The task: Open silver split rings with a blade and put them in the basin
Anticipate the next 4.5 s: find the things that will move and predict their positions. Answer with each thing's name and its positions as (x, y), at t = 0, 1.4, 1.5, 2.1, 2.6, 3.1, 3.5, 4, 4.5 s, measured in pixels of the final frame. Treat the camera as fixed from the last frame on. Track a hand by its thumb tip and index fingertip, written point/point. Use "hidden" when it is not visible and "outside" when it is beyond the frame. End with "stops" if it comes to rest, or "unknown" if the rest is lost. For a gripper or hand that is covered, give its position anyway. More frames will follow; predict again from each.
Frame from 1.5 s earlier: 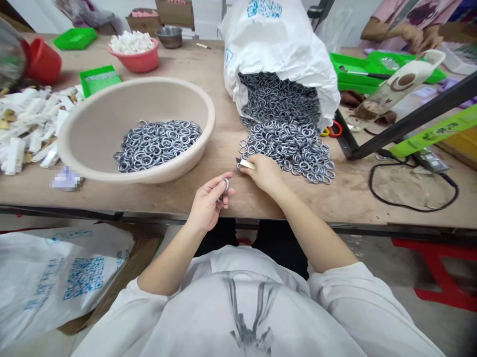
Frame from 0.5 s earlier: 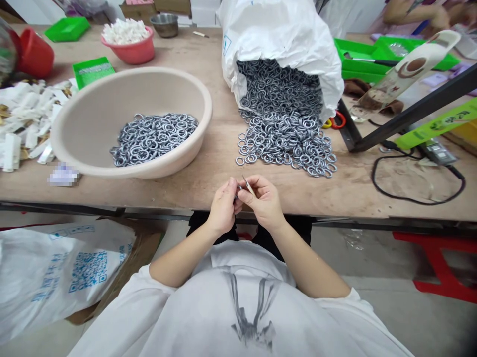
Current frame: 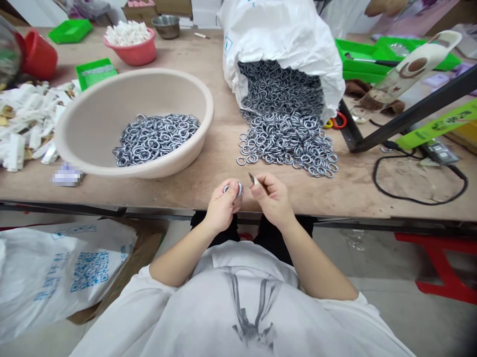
small white-handled knife: (255, 181) (252, 185) (249, 183) (245, 194) (260, 163) (262, 172) (261, 179) (251, 191) (257, 166)
silver split ring: (241, 160) (240, 180) (241, 183) (242, 184) hidden hidden hidden hidden hidden
silver split ring: hidden hidden hidden hidden hidden (249, 181) (250, 188) (242, 188) hidden
left hand: (241, 180)/(238, 194) (243, 177)/(241, 189) (244, 179)/(242, 190) (244, 178)/(240, 193) (243, 186)/(241, 198) (241, 176)/(238, 186) (252, 183)/(248, 192) (246, 181)/(239, 196) (243, 188)/(242, 201)
right hand: (248, 186)/(249, 191) (239, 185)/(244, 187) (239, 187)/(242, 182) (240, 200)/(248, 206) (254, 166)/(257, 165) (252, 170)/(253, 182) (254, 180)/(252, 189) (250, 191)/(251, 198) (249, 168)/(253, 172)

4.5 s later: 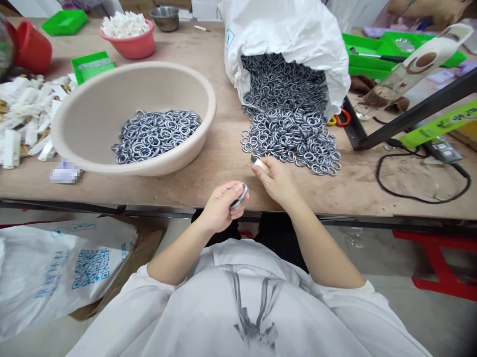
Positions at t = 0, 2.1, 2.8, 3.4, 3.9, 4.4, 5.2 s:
small white-handled knife: (259, 164) (274, 164) (286, 165) (284, 169) (289, 179) (285, 187) (273, 182)
small bunch of silver split rings: (239, 196) (153, 128) hidden hidden hidden hidden hidden
left hand: (247, 187)/(245, 199) (159, 119)/(157, 92) (253, 143)/(250, 137) (248, 149)/(247, 146) (276, 177)/(270, 172) (271, 181)/(264, 185) (278, 165)/(265, 181)
right hand: (252, 166)/(255, 170) (274, 160)/(273, 174) (285, 167)/(279, 173) (280, 167)/(275, 172) (280, 178)/(280, 170) (272, 186)/(272, 184) (270, 185)/(275, 197)

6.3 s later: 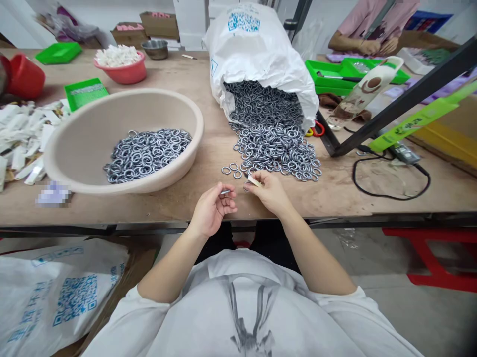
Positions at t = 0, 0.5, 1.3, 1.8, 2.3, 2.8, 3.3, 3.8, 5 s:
small white-handled knife: (253, 179) (253, 194) (247, 203) (238, 172) (249, 187) (251, 191) (256, 177) (226, 171) (244, 203)
bunch of silver split rings: (225, 192) (239, 206) (241, 200) (221, 200) (232, 197) (238, 198) (255, 225) (211, 197) (237, 200)
silver split ring: (248, 182) (244, 193) (243, 196) hidden hidden hidden hidden hidden hidden
silver split ring: (237, 175) (237, 175) (237, 175) (237, 184) (238, 195) (239, 194) hidden hidden hidden
silver split ring: (226, 170) (226, 170) (226, 170) (226, 170) (226, 170) (226, 170) (226, 170) hidden (239, 192)
left hand: (229, 185)/(234, 189) (247, 189)/(243, 202) (245, 191)/(240, 206) (224, 190)/(227, 191) (239, 192)/(238, 202) (242, 185)/(238, 203) (253, 206)/(244, 223) (217, 191)/(221, 184) (241, 189)/(238, 201)
right hand: (244, 185)/(249, 183) (242, 193)/(243, 192) (244, 206)/(253, 217) (235, 178)/(237, 175) (239, 189)/(239, 197) (248, 191)/(248, 199) (256, 183)/(256, 197) (227, 171)/(227, 171) (241, 208)/(247, 213)

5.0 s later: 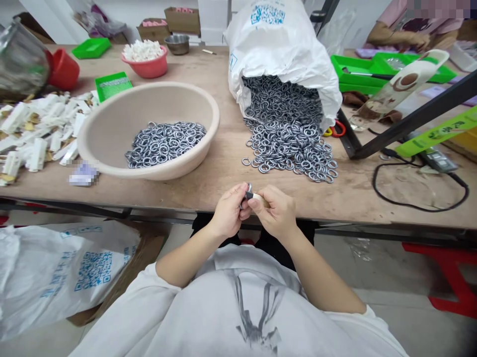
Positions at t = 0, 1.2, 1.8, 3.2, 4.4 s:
small white-handled knife: (253, 196) (265, 185) (258, 197) (261, 184) (265, 167)
silver split ring: (246, 162) (253, 184) (250, 186) hidden hidden
right hand: (250, 200)/(255, 208) (252, 186)/(254, 189) (249, 199)/(257, 206) (251, 182)/(251, 188) (259, 171)/(263, 172)

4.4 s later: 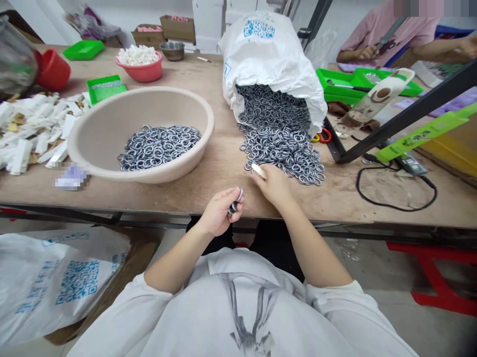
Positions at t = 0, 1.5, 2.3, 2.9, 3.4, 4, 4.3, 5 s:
small white-handled knife: (258, 171) (250, 197) (248, 164) (269, 175) (261, 178) (253, 178) (258, 172) (245, 195)
bunch of silver split rings: (236, 202) (237, 200) (230, 200) (226, 192) (242, 195) (240, 198) (237, 195) (236, 198)
left hand: (245, 191)/(241, 204) (246, 188)/(241, 199) (238, 187)/(233, 199) (226, 183)/(226, 181) (245, 179)/(247, 184) (252, 185)/(245, 192) (248, 184)/(241, 194) (246, 185)/(239, 195)
right hand: (252, 174)/(256, 175) (247, 198)/(253, 207) (244, 169)/(248, 165) (259, 171)/(260, 178) (251, 177)/(250, 187) (245, 181)/(246, 183) (257, 174)/(253, 183) (242, 197)/(249, 206)

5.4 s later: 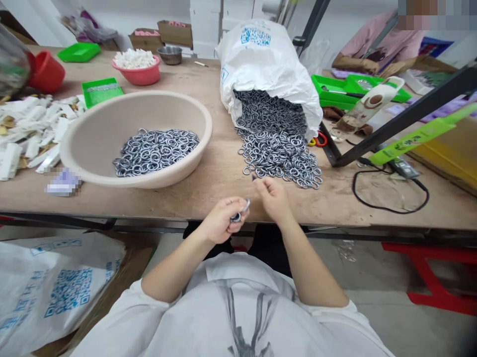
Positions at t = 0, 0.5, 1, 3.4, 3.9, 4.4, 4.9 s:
small white-handled knife: (256, 178) (256, 171) (246, 174) (260, 194) (260, 194) (258, 195) (267, 173)
bunch of silver split rings: (239, 212) (236, 203) (154, 129) hidden hidden hidden hidden
left hand: (249, 201)/(240, 208) (247, 193)/(241, 202) (171, 128)/(159, 127) (238, 193)/(231, 198) (237, 192)/(231, 197) (239, 179)/(236, 186) (248, 168)/(242, 170)
right hand: (253, 183)/(259, 197) (245, 172)/(248, 179) (246, 177)/(246, 177) unknown

